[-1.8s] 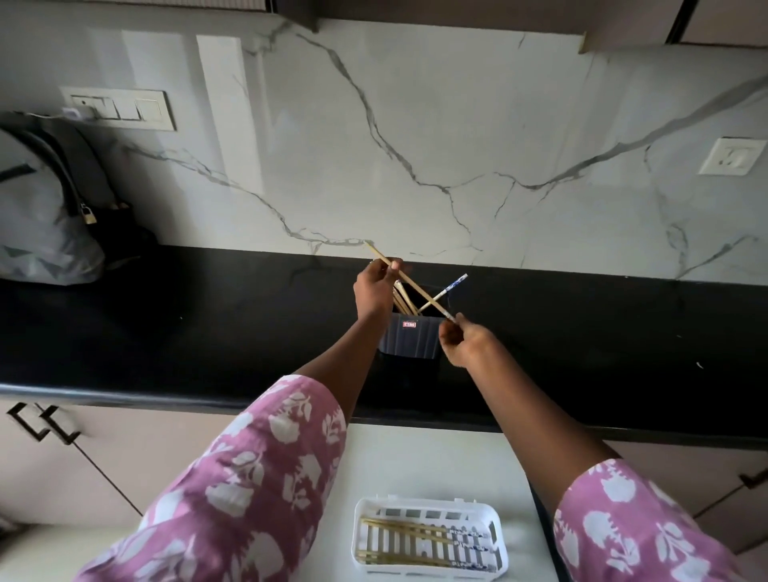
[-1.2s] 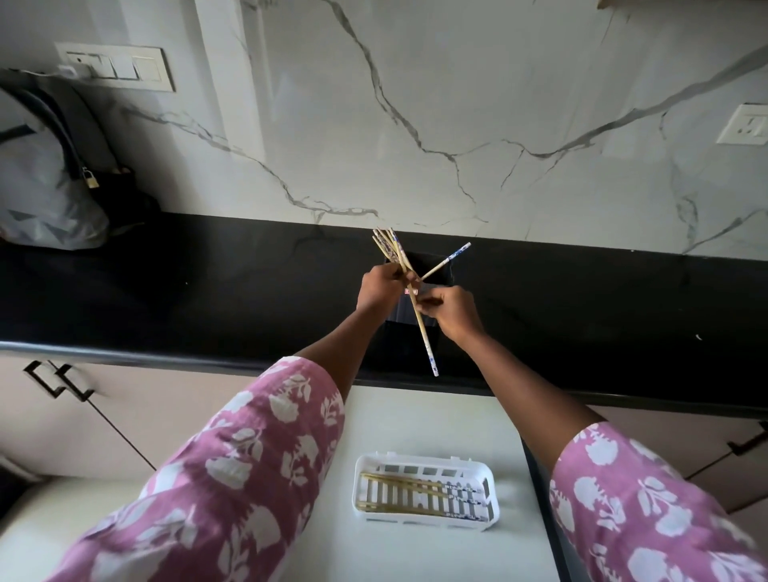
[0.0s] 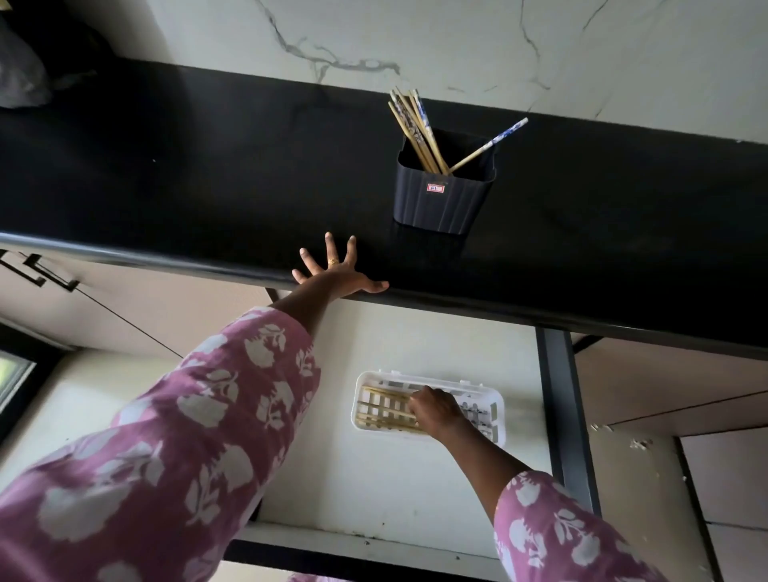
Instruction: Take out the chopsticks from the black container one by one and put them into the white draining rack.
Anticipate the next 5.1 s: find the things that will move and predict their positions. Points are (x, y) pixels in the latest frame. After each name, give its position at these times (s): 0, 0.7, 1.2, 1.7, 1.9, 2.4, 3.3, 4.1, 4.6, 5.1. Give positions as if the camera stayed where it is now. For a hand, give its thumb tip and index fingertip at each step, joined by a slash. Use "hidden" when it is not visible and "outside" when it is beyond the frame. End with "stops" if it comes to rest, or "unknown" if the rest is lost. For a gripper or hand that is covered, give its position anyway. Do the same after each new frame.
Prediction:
wooden chopstick with blue-patterned end: (475, 154) (475, 154) (475, 154) (471, 158) (472, 155) (520, 105) (462, 217) (411, 380) (407, 408) (409, 411)
left hand: (388, 287)/(353, 241) (387, 282)/(353, 244) (382, 287)/(352, 234) (382, 288)/(353, 232) (382, 288)/(353, 231) (377, 257)/(355, 236) (433, 157)/(443, 170) (356, 262)/(334, 239) (369, 271)/(335, 232) (371, 271)/(336, 230)
right hand: (430, 408)/(421, 414) (467, 344)/(456, 344) (522, 184)/(517, 183) (516, 118)/(517, 133) (513, 118)/(515, 122) (614, 58)/(605, 64) (499, 220)/(496, 218) (416, 387)/(409, 381) (420, 399)/(417, 401) (421, 403)/(415, 407)

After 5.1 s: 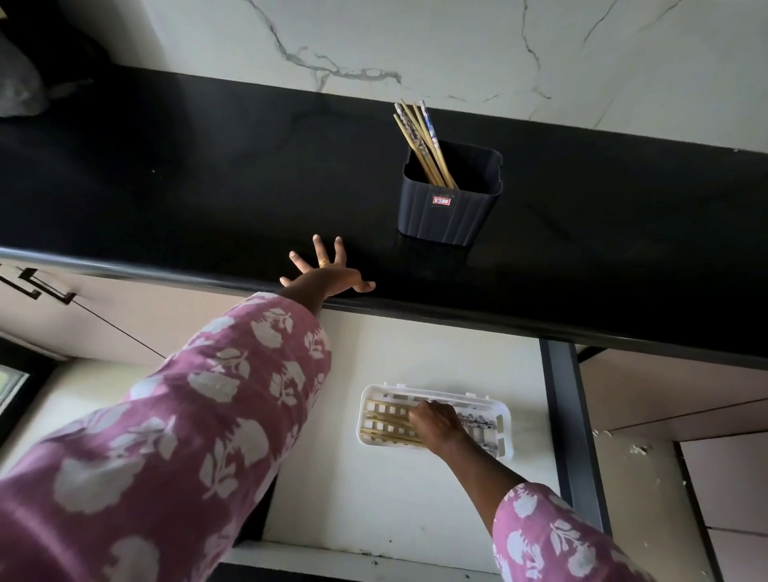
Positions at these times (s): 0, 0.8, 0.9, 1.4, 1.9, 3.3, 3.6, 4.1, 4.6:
wooden chopstick with blue-patterned end: hidden hidden hidden (431, 149) (445, 108) (413, 407) (415, 418) hidden hidden
right hand: (427, 417)/(420, 420) (457, 203)/(449, 199) (457, 169)/(452, 163) (430, 158)/(436, 147) (446, 107)/(450, 115) (410, 410)/(407, 411) (413, 414)/(411, 415) (433, 425)/(430, 422) (467, 248)/(456, 253)

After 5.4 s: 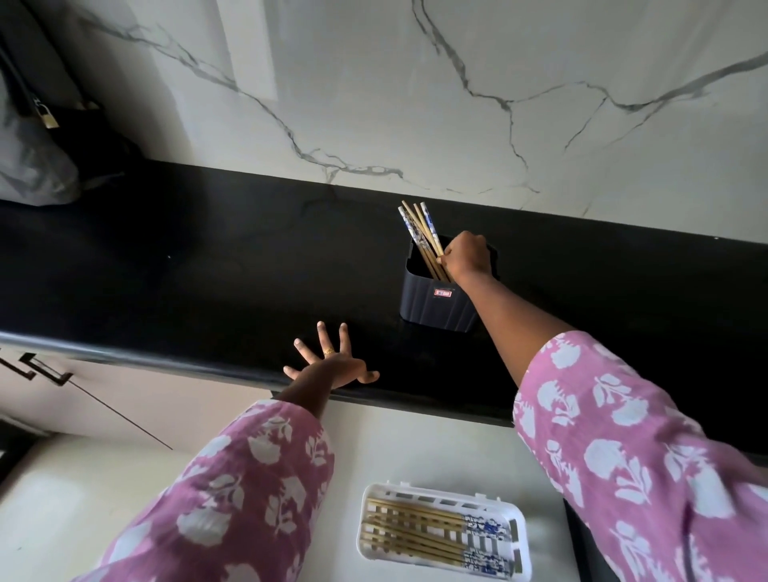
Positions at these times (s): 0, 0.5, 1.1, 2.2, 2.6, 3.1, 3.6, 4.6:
wooden chopstick with blue-patterned end: (438, 246) (450, 236) (493, 203) (460, 328) (471, 347) (480, 351) (438, 465) (433, 512)
left hand: (378, 374)/(345, 328) (378, 374)/(345, 328) (380, 373)/(345, 328) (486, 251)/(497, 273) (487, 288)/(507, 281) (479, 314)/(495, 307) (388, 343)/(377, 340) (390, 389)/(358, 339)
right hand: (440, 256)/(450, 252) (452, 242)/(455, 242) (488, 205)/(493, 191) (466, 344)/(455, 348) (486, 367)/(473, 366) (476, 365)/(480, 354) (439, 477)/(437, 467) (443, 520)/(432, 515)

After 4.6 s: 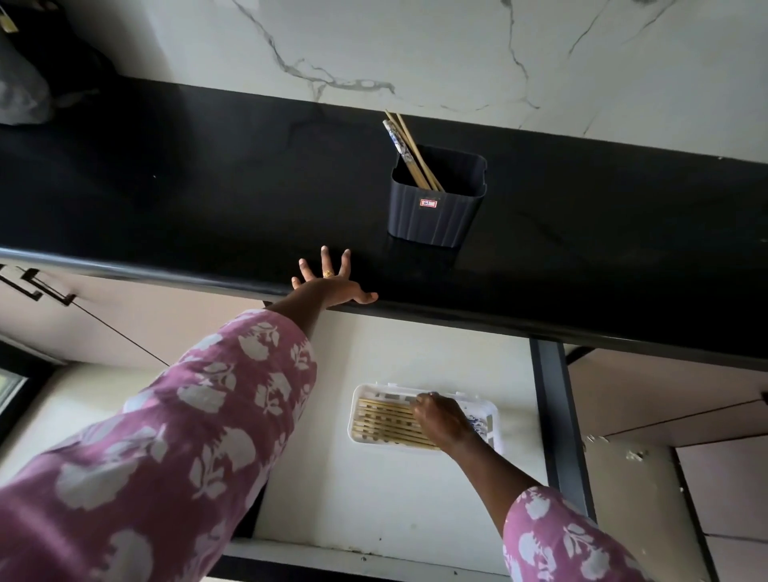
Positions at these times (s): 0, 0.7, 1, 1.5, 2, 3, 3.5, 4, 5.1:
wooden chopstick with blue-patterned end: hidden hidden (413, 169) (413, 161) (466, 99) (462, 219) (436, 259) (432, 311) (415, 414)
left hand: (376, 298)/(346, 254) (377, 297)/(340, 245) (377, 297)/(339, 245) (375, 299)/(339, 244) (371, 294)/(355, 245) (430, 176)/(441, 172) (408, 218)/(421, 221) (367, 243)/(363, 243) (374, 294)/(357, 255)
right hand: (425, 412)/(415, 409) (439, 179)/(438, 177) (413, 170)/(424, 161) (417, 156)/(422, 150) (470, 79)/(469, 87) (480, 230)/(474, 242) (438, 267)/(431, 259) (432, 316)/(433, 314) (423, 422)/(420, 428)

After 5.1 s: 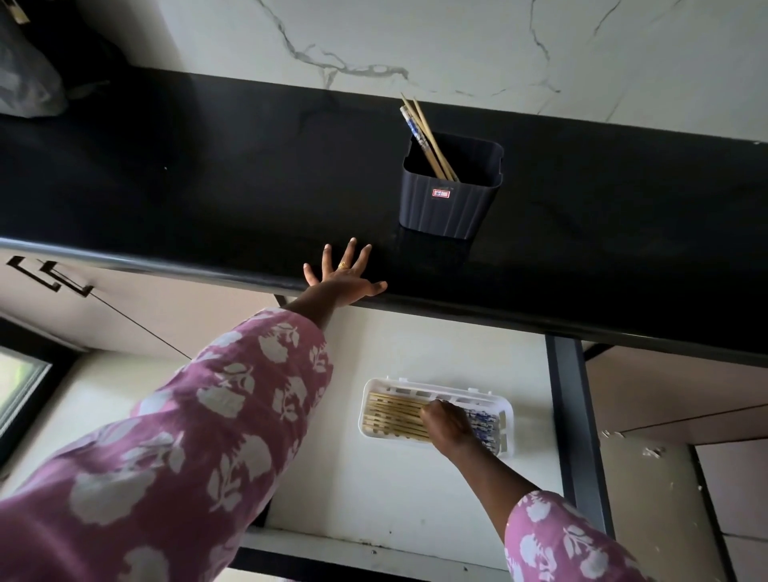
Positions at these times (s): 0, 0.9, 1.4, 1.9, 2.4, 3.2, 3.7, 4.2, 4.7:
wooden chopstick with blue-patterned end: (430, 156) (430, 156) (428, 148) (430, 141) (518, 73) (475, 222) (453, 262) (434, 353) (431, 416)
left hand: (386, 287)/(368, 247) (384, 285)/(370, 250) (382, 286)/(369, 250) (384, 285)/(370, 248) (413, 263)/(387, 236) (427, 157)/(452, 182) (429, 191)/(449, 219) (378, 266)/(356, 248) (388, 281)/(358, 243)
right hand: (435, 416)/(432, 422) (472, 181)/(463, 173) (436, 147)/(437, 140) (432, 146)/(441, 138) (518, 74)/(514, 77) (491, 223)/(487, 246) (458, 268)/(456, 263) (435, 354)/(433, 353) (445, 424)/(439, 432)

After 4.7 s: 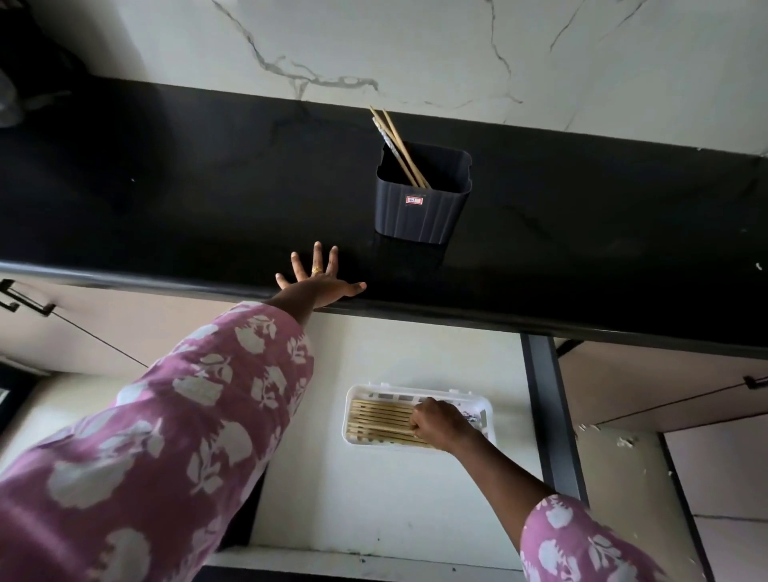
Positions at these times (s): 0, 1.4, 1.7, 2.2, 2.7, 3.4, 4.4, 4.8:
wooden chopstick with blue-patterned end: (409, 162) (409, 162) (408, 155) (410, 147) (460, 90) (422, 267) (407, 427) (410, 428)
right hand: (429, 427)/(422, 436) (433, 171)/(435, 167) (412, 162)/(423, 160) (414, 148)/(415, 154) (459, 87)/(463, 83) (420, 274)/(422, 258) (405, 435)/(407, 444) (394, 425)/(408, 436)

